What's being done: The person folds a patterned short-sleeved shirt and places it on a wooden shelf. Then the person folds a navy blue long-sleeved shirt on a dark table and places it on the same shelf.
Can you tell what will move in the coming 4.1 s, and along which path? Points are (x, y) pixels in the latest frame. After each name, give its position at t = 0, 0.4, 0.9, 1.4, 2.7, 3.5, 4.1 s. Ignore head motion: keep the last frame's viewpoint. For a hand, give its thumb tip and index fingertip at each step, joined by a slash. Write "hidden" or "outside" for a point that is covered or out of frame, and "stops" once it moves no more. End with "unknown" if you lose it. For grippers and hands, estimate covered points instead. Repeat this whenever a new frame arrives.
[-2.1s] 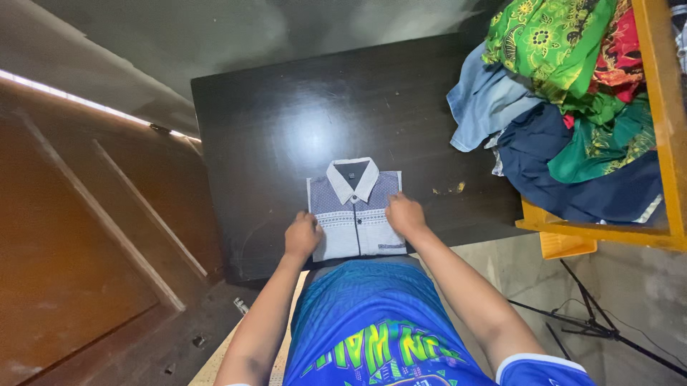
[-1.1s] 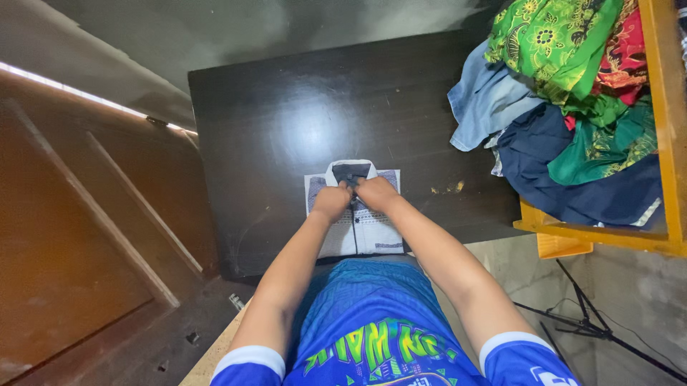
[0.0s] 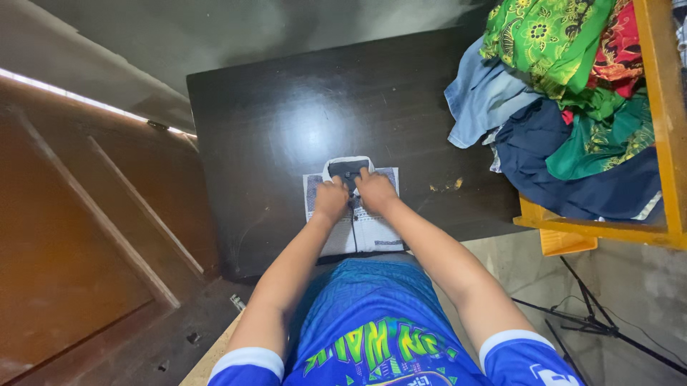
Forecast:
left hand: (342, 198)/(340, 191) (343, 186)/(342, 179) (326, 183)/(326, 176) (329, 183)/(332, 176) (343, 198)/(338, 189) (333, 184)/(337, 182) (334, 197)/(338, 190)
right hand: (365, 198)/(363, 184) (353, 190)/(357, 174) (357, 182)/(359, 176) (360, 179)/(361, 175) (362, 182)/(363, 175) (365, 180)/(366, 179) (361, 189)/(357, 181)

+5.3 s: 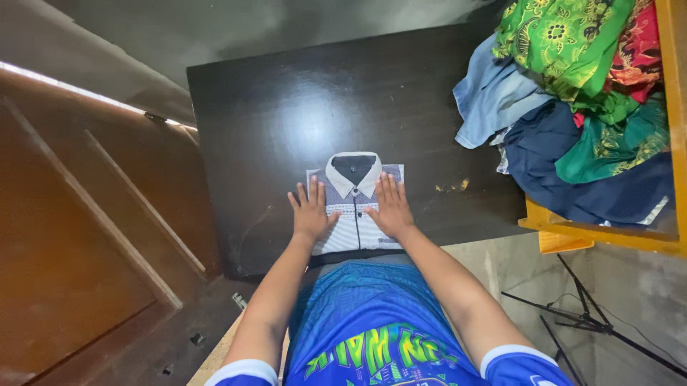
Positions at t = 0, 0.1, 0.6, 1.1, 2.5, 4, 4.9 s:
grey and blue patterned collared shirt: (355, 207) (355, 205) (355, 201) (356, 200) (356, 202) outside outside
left hand: (339, 213)/(319, 183) (340, 212)/(317, 181) (357, 230)/(346, 201) (341, 231)/(323, 204) (320, 190)/(321, 191) (649, 15)/outside outside
right hand: (365, 208)/(379, 178) (366, 206)/(380, 176) (355, 225)/(365, 196) (374, 217)/(389, 191) (399, 200)/(405, 192) outside outside

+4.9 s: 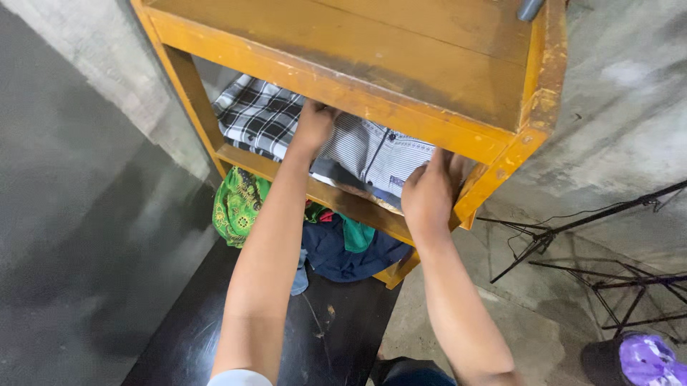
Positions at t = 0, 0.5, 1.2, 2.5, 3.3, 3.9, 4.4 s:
grey and blue patterned collared shirt: (376, 153) (391, 146) (386, 135) (395, 131) stops
navy blue long-sleeved shirt: (343, 255) (343, 255) (343, 255) (343, 255) (359, 225) (356, 252) (346, 302)
left hand: (342, 105)/(346, 94) (345, 135)/(339, 117) (362, 143)/(365, 124) (310, 233)/(306, 220) outside/(289, 380) outside/(301, 385) outside/(304, 376)
right hand: (425, 166)/(445, 127) (393, 185)/(386, 160) (368, 148)/(384, 130) (336, 232)/(335, 224) (360, 255)/(358, 251) (348, 305)/(346, 301) outside

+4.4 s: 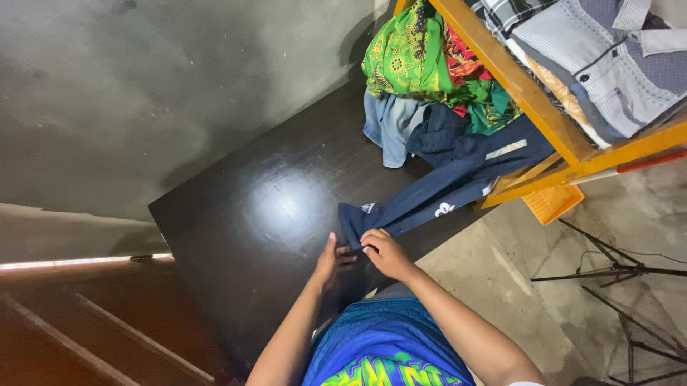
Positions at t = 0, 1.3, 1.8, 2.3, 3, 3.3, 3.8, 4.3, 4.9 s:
navy blue long-sleeved shirt: (440, 188) (425, 182) (407, 201) (354, 209) (347, 217) (348, 218) (341, 223) (335, 247) (338, 238)
left hand: (331, 236)/(341, 240) (290, 257)/(269, 252) (371, 245)/(367, 216) (299, 251)/(301, 243) (273, 240)/(259, 236) (354, 268)/(331, 262) (328, 252)/(324, 254) (303, 286)/(302, 280) (338, 273)/(328, 277)
right hand: (366, 249)/(364, 245) (432, 196)/(427, 182) (379, 239)/(372, 227) (390, 250)/(369, 212) (383, 195)/(378, 177) (409, 235)/(398, 195) (387, 246)/(377, 241) (389, 263)/(374, 247) (409, 239)/(412, 212)

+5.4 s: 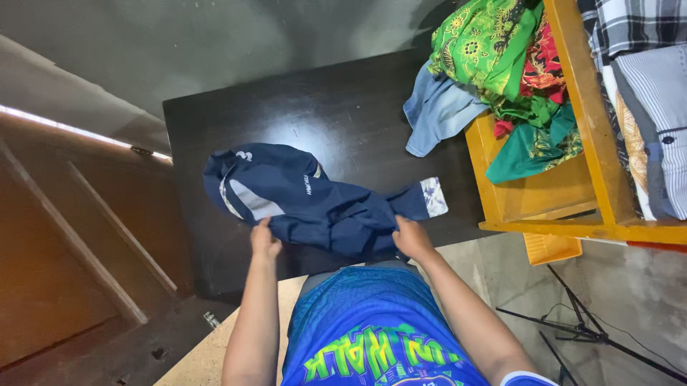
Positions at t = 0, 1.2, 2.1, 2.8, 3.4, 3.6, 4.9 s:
navy blue long-sleeved shirt: (320, 206) (311, 206) (321, 208) (302, 249) (340, 173) stops
left hand: (266, 210)/(270, 215) (213, 234)/(206, 231) (252, 239)/(248, 227) (149, 293)/(162, 266) (276, 180)/(257, 168) (308, 237)/(275, 224) (268, 224)/(232, 216)
right hand: (396, 231)/(395, 216) (458, 209)/(445, 188) (451, 202)/(444, 203) (482, 202)/(478, 197) (429, 161)/(434, 147) (408, 208)/(420, 185) (404, 230)/(416, 199)

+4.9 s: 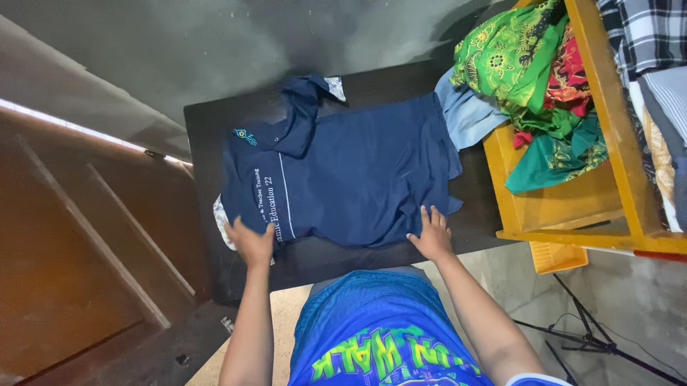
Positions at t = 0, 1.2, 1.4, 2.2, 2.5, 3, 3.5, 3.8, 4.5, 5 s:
navy blue long-sleeved shirt: (343, 175) (338, 167) (339, 157) (343, 162) (342, 162) (349, 174) (350, 177) (351, 175) (341, 189) (340, 189)
left hand: (272, 226)/(236, 217) (251, 229)/(237, 217) (161, 233)/(152, 216) (259, 237)/(225, 227) (274, 253)/(251, 227) (290, 266)/(272, 271) (284, 220)/(255, 211) (267, 211)/(262, 208) (243, 267)/(237, 268) (230, 235)/(226, 240)
right hand: (408, 236)/(422, 206) (421, 210)/(423, 199) (451, 179)/(456, 169) (409, 196)/(414, 191) (403, 197)/(409, 196) (431, 216)/(432, 213) (439, 216)/(425, 212) (457, 200)/(460, 187) (446, 238)/(456, 223) (447, 214)/(449, 200)

